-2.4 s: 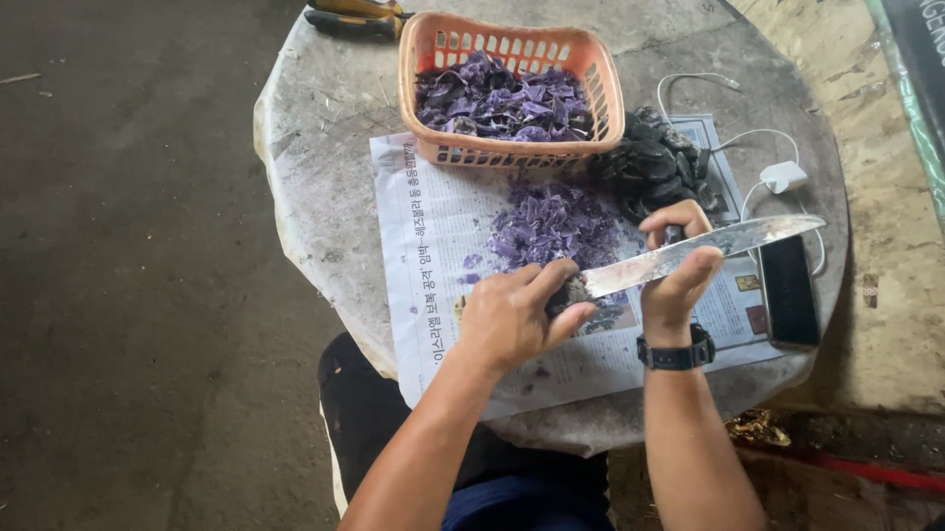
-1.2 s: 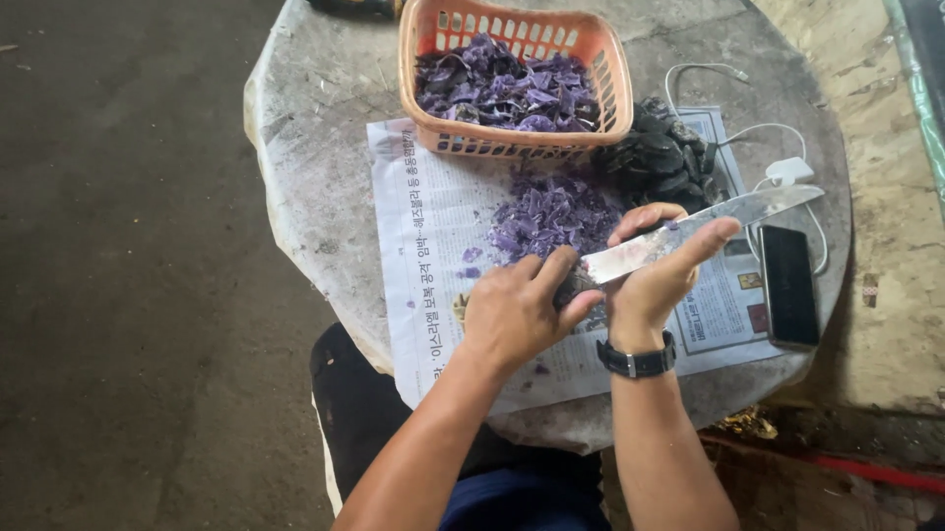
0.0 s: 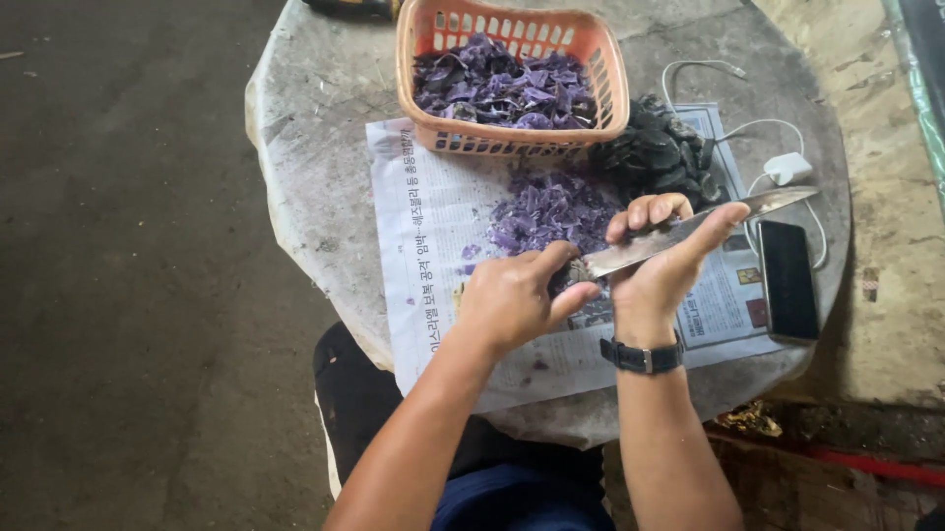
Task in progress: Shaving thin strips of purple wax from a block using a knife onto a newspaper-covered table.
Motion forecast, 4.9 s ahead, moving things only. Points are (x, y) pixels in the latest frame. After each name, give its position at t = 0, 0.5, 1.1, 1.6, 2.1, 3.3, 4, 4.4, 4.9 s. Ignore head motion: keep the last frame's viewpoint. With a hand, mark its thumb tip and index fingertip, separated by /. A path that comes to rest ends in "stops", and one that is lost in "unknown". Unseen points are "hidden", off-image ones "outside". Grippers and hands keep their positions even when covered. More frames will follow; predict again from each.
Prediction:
right hand: (749, 214)/(656, 222) (691, 219)/(655, 178) (670, 231)/(674, 186) (650, 237)/(655, 195) (670, 229)/(646, 194) (728, 233)/(656, 204) (743, 226)/(664, 215) (734, 220)/(663, 208) (710, 198)/(639, 223)

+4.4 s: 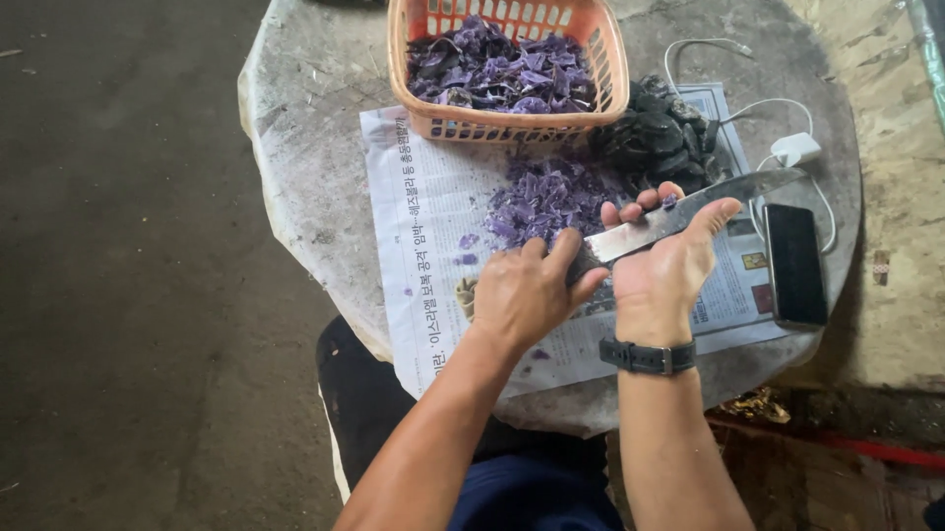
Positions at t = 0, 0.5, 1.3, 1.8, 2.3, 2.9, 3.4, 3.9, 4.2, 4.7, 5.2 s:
long steel knife: (667, 218) (665, 218) (640, 176) (654, 201) (652, 201) (661, 206) (658, 197) (669, 208) (669, 211) (648, 183) (655, 183)
small dark cap with purple wax: (667, 205) (672, 208) (646, 218) (645, 202) (657, 184) (654, 186) (651, 203) (653, 192) (656, 187) (636, 199) (628, 188)
left hand: (600, 274)/(569, 242) (601, 273)/(570, 241) (588, 248)/(555, 224) (592, 259)/(563, 233) (583, 260)/(561, 233) (586, 267)/(563, 237) (593, 261)/(563, 234) (595, 269)/(566, 237) (592, 272)/(567, 239) (583, 256)/(558, 230) (580, 258)/(559, 230)
right hand: (739, 203)/(665, 192) (713, 180)/(641, 208) (652, 224)/(642, 181) (631, 236)/(639, 171) (695, 183)/(659, 157) (718, 188)/(656, 161) (710, 172)/(637, 177) (698, 178)/(657, 149) (705, 174)/(670, 145) (682, 182)/(645, 146) (662, 182)/(633, 154)

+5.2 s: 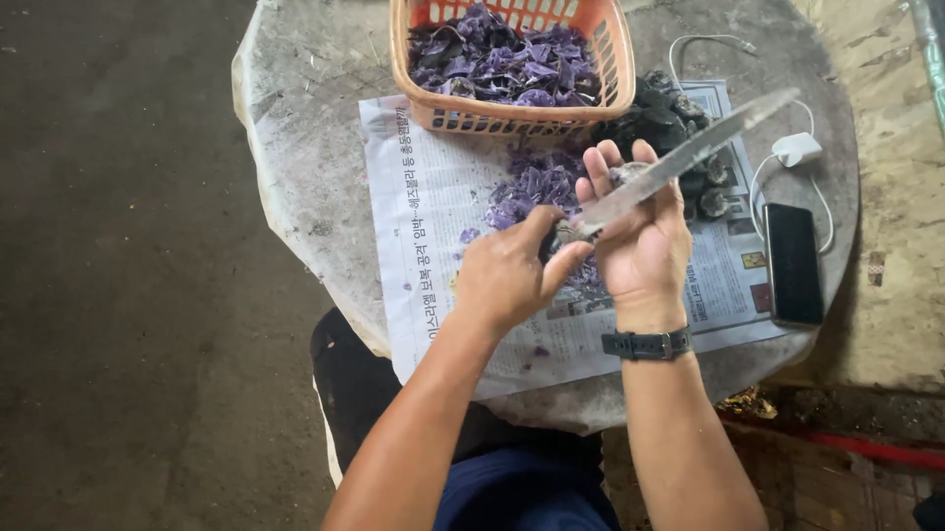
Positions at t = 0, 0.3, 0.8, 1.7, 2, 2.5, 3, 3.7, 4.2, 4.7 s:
long steel knife: (659, 174) (660, 174) (665, 192) (639, 159) (630, 143) (619, 155) (576, 155) (555, 137) (596, 173) (633, 186)
small dark cap with purple wax: (631, 178) (631, 176) (654, 176) (670, 203) (685, 208) hidden hidden hidden hidden hidden
small dark cap with wax residue: hidden hidden hidden hidden hidden hidden hidden (599, 94) (624, 175) (662, 172)
left hand: (581, 248)/(559, 221) (581, 250)/(557, 218) (587, 258)/(563, 228) (582, 242)/(552, 213) (573, 234)/(547, 207) (566, 246)/(541, 210) (530, 244)/(525, 215) (526, 220)/(514, 200) (561, 237)/(547, 215) (575, 255)/(556, 226)
right hand: (665, 173)/(636, 144) (658, 177)/(637, 145) (683, 170)/(648, 138) (681, 189)/(655, 175) (680, 192)/(669, 179) (657, 101)/(643, 88) (478, 79)/(452, 57) (602, 86)/(594, 81) (635, 174)/(626, 141) (669, 188)/(670, 134)

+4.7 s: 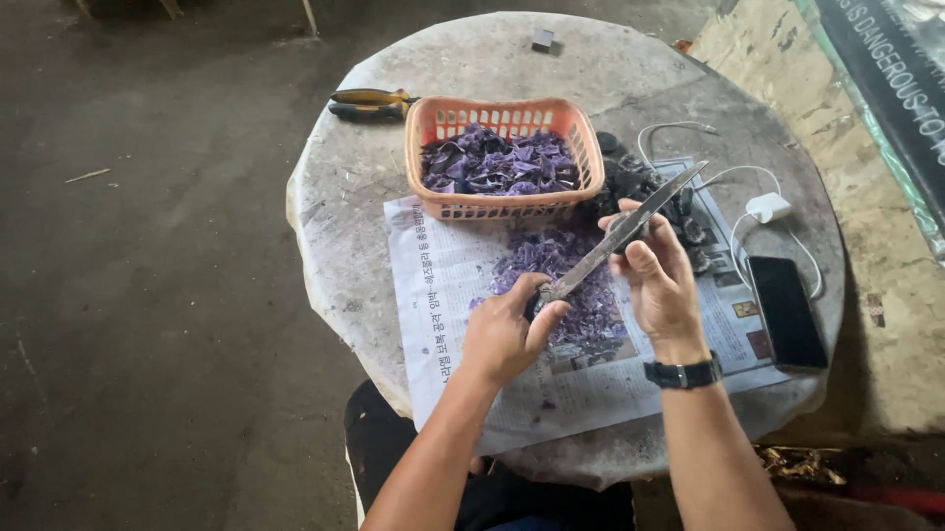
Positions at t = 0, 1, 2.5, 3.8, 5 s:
long steel knife: (605, 246) (626, 250) (632, 250) (597, 222) (565, 222)
left hand: (563, 306)/(548, 284) (569, 312)/(556, 285) (576, 307)/(551, 284) (558, 290)/(540, 275) (541, 288)/(530, 274)
right hand: (632, 245)/(630, 203) (673, 209)/(624, 194) (702, 215)/(629, 223) (638, 215)/(613, 227) (599, 194)/(612, 178)

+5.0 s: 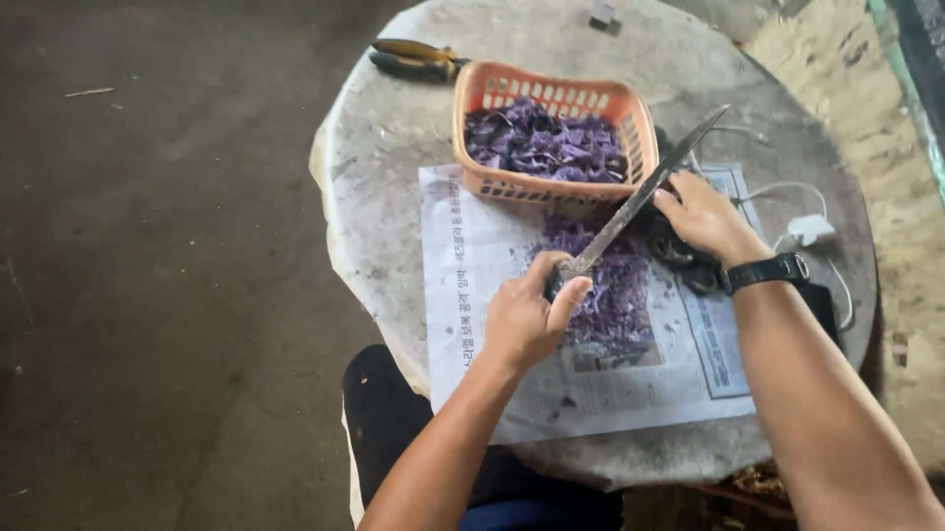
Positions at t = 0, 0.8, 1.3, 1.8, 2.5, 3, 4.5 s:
long steel knife: (623, 215) (612, 203) (603, 209) (575, 199) (576, 195) (577, 196) (666, 260)
left hand: (588, 282)/(573, 265) (581, 277)/(569, 258) (573, 286)/(563, 264) (554, 283)/(546, 256) (557, 281)/(548, 255) (559, 278)/(549, 250) (606, 323)/(596, 283)
right hand: (643, 189)/(657, 174) (570, 171)/(562, 150) (566, 154)/(567, 153) (525, 166)/(520, 138) (518, 170)/(525, 138) (552, 153)/(550, 122) (707, 262)/(683, 232)

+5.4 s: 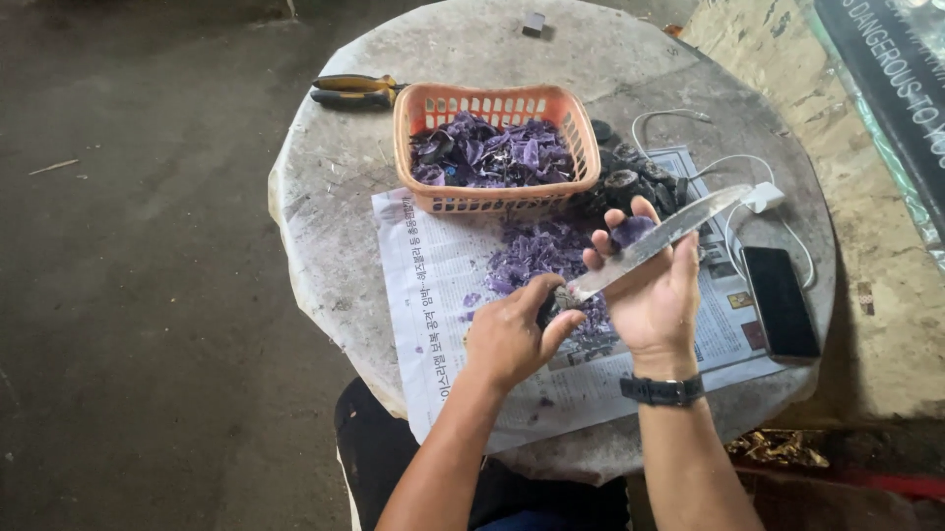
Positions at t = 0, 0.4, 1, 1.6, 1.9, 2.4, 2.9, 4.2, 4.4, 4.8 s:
long steel knife: (638, 252) (641, 251) (630, 242) (636, 248) (630, 239) (634, 239) (636, 242) (619, 239) stops
left hand: (579, 316)/(561, 281) (584, 312)/(561, 280) (584, 308)/(559, 277) (586, 307)/(564, 279) (581, 304)/(559, 274) (584, 304)/(563, 273) (583, 301)/(564, 275) (579, 297)/(553, 277) (576, 297)/(556, 278) (571, 297)/(557, 282)
right hand: (694, 235)/(638, 200) (699, 237)/(638, 201) (679, 227)/(636, 197) (666, 237)/(639, 196) (663, 237)/(641, 202) (660, 231)/(637, 198) (692, 208)/(627, 190) (633, 226)/(619, 204) (646, 236)/(630, 213) (643, 229)/(623, 215)

